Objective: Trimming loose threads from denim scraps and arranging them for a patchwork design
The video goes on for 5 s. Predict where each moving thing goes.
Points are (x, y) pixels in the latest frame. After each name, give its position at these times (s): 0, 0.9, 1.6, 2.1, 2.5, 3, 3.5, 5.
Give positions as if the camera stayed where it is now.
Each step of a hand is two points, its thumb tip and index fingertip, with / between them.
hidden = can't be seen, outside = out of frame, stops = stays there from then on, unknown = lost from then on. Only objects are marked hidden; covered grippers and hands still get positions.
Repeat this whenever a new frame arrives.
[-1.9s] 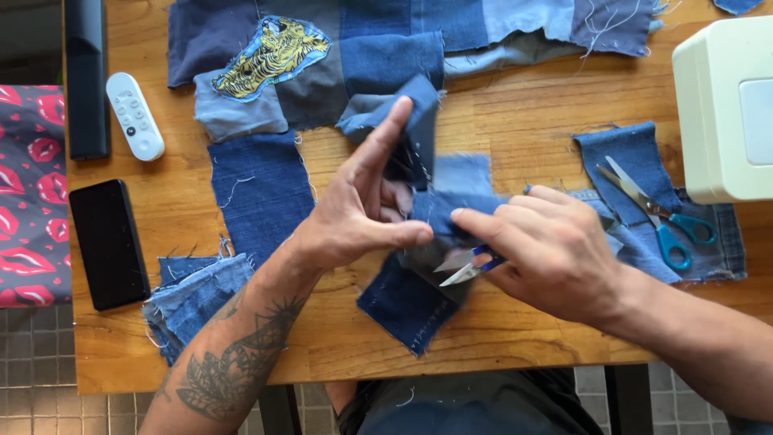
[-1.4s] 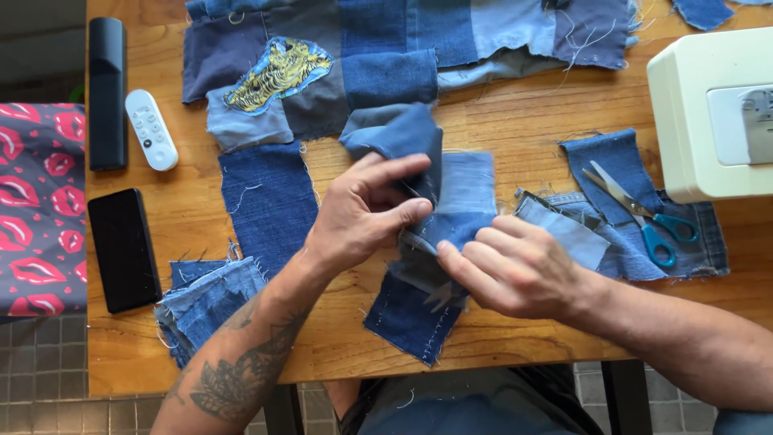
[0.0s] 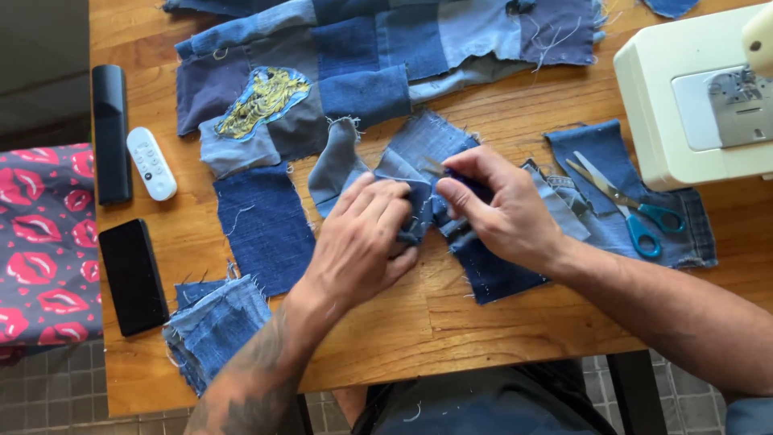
stitched denim patchwork strip: (420, 203) (402, 201) (395, 192) (394, 197) (399, 199) (400, 200) (411, 212) (406, 204)
small blue-handled thread snips: (453, 176) (465, 163) (436, 215) (437, 216) (440, 219) (439, 221) (463, 241) (441, 225)
left hand: (418, 244)/(405, 212) (396, 206)/(389, 209) (399, 205)/(383, 193) (400, 218)/(388, 203) (406, 223)/(393, 206) (409, 226)/(397, 205) (436, 244)/(429, 214) (423, 218)/(415, 210)
right hand: (438, 184)/(437, 169) (460, 168)/(459, 172) (440, 191)/(444, 245) (443, 203)/(444, 245) (443, 207)/(445, 247) (435, 213)/(447, 250) (432, 195)/(436, 202) (443, 215)/(443, 261)

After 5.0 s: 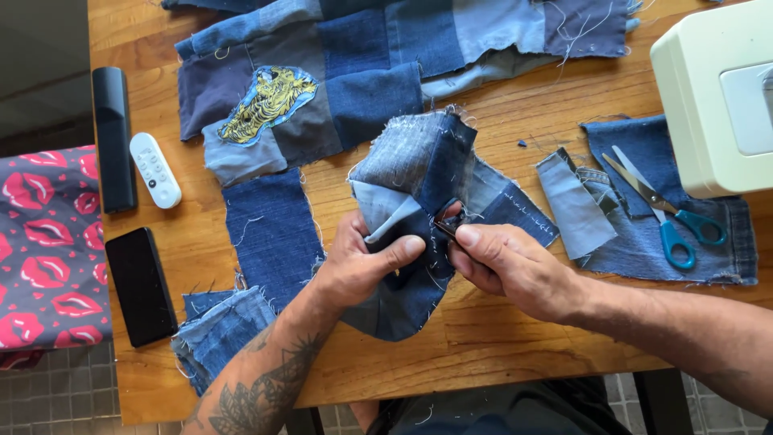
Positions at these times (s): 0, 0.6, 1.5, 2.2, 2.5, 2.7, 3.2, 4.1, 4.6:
left hand: (441, 234)/(432, 224) (444, 244)/(437, 231) (445, 251)/(440, 235) (444, 260)/(441, 243) (442, 261)/(439, 241) (444, 264)/(440, 245) (442, 267)/(443, 244) (423, 276)/(428, 247) (419, 275)/(427, 244)
right hand: (462, 226)/(461, 275) (458, 226)/(466, 273) (460, 225)/(472, 271) (461, 228)/(472, 274) (462, 231)/(475, 276) (461, 232)/(474, 276) (460, 230)/(477, 273) (459, 234)/(476, 277) (460, 233)/(477, 279)

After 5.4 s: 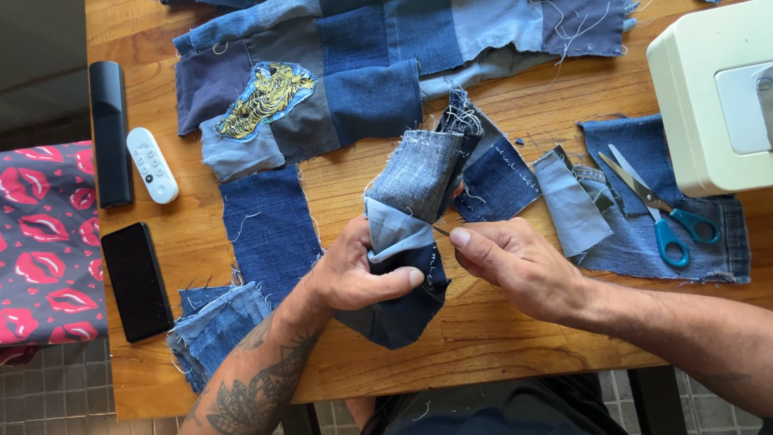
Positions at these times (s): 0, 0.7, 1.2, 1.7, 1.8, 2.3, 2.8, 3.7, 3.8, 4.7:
left hand: (419, 280)/(420, 257) (420, 284)/(417, 261) (420, 290)/(416, 265) (422, 289)/(415, 269) (422, 290)/(415, 270) (421, 289)/(406, 274) (420, 289)/(403, 273) (428, 290)/(412, 274) stops

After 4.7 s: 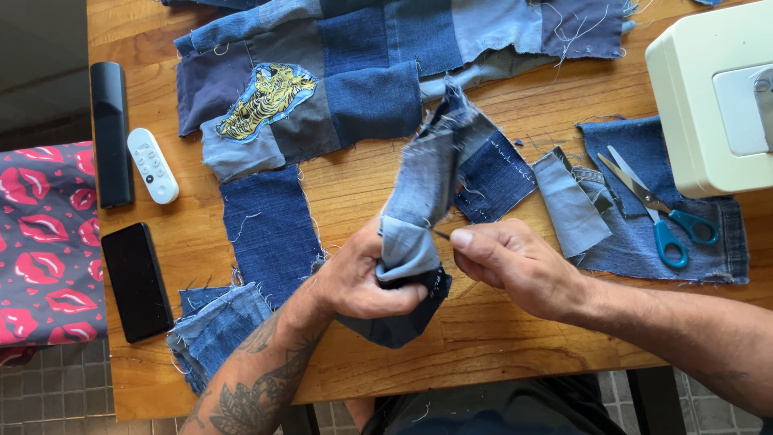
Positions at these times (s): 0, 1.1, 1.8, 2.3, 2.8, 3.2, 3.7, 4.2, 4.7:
small blue-handled thread snips: (454, 239) (463, 266) (449, 276) (443, 226) (445, 231) stops
left hand: (427, 287)/(411, 274) (396, 210)/(370, 191) (424, 244)/(420, 192) (419, 245)/(419, 192) (425, 251)/(427, 197) (430, 247)/(427, 191) (436, 249)/(429, 191) (435, 253)/(433, 194) (433, 256)/(431, 193)
right hand: (452, 235)/(471, 280) (440, 278)/(442, 262) (429, 299)/(452, 279) (438, 241)/(444, 215) (438, 243)/(454, 232) (441, 242)/(458, 232) stops

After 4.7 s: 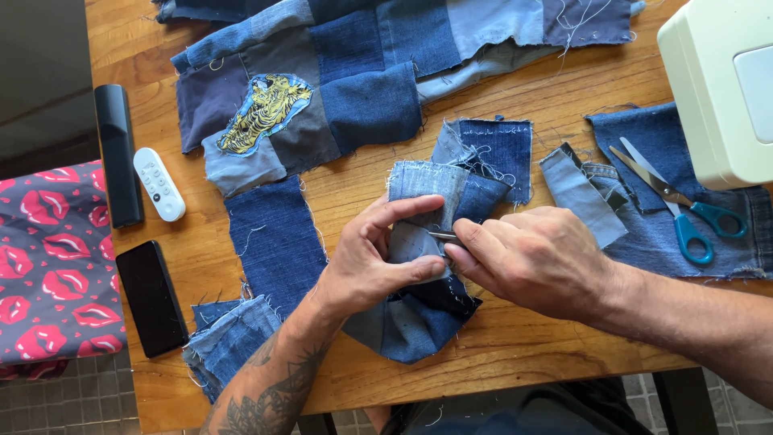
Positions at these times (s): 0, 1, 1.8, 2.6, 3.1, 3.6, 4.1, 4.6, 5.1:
stitched denim patchwork strip: (428, 239) (428, 241) (428, 244) (418, 245) (421, 252) (401, 253) (390, 248) (402, 251) (385, 238)
small blue-handled thread snips: (457, 238) (458, 231) (456, 241) (458, 286) (452, 233) (432, 220) (388, 194) (373, 197) (365, 192)
left hand: (441, 266)/(436, 200) (443, 268)/(440, 204) (445, 273)/(445, 211) (428, 234)/(418, 176) (425, 246)/(418, 185) (418, 233)/(405, 170) (371, 219)/(367, 179) (382, 212)/(367, 166) (376, 209)/(360, 162)
right hand: (450, 250)/(470, 239) (452, 243)/(475, 238) (448, 252)/(469, 241) (462, 296)/(459, 281) (447, 242)/(448, 214) (430, 237)/(440, 211) (395, 206)/(381, 168) (382, 198)/(364, 179) (377, 193)/(363, 179)

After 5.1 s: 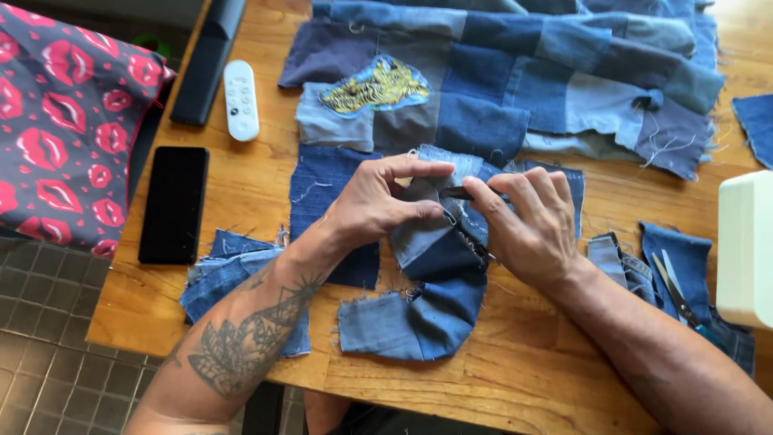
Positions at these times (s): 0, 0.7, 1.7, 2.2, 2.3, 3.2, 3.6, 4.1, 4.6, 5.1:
stitched denim patchwork strip: (441, 242) (444, 247) (447, 249) (449, 249) (449, 249) (449, 252) (449, 252) (449, 253) (449, 254) (445, 258)
small blue-handled thread snips: (464, 192) (466, 196) (475, 191) (473, 191) (473, 191) (478, 191) (475, 191) (474, 192) (474, 194) (488, 207)
left hand: (446, 213)/(450, 167) (448, 218)/(451, 165) (453, 223)/(456, 162) (453, 222)/(455, 163) (454, 225)/(457, 163) (451, 228)/(456, 163) (452, 227)/(457, 161) (454, 234)/(460, 162) (456, 237)/(462, 162) (443, 223)/(421, 113)
right hand: (475, 198)/(467, 180) (480, 200)/(466, 183) (484, 197)/(475, 177) (478, 193)/(473, 176) (479, 193)/(473, 175) (487, 192)/(478, 178) (485, 194)/(476, 174) (485, 195)/(476, 175) (484, 192)/(473, 178) (495, 207)/(490, 188)

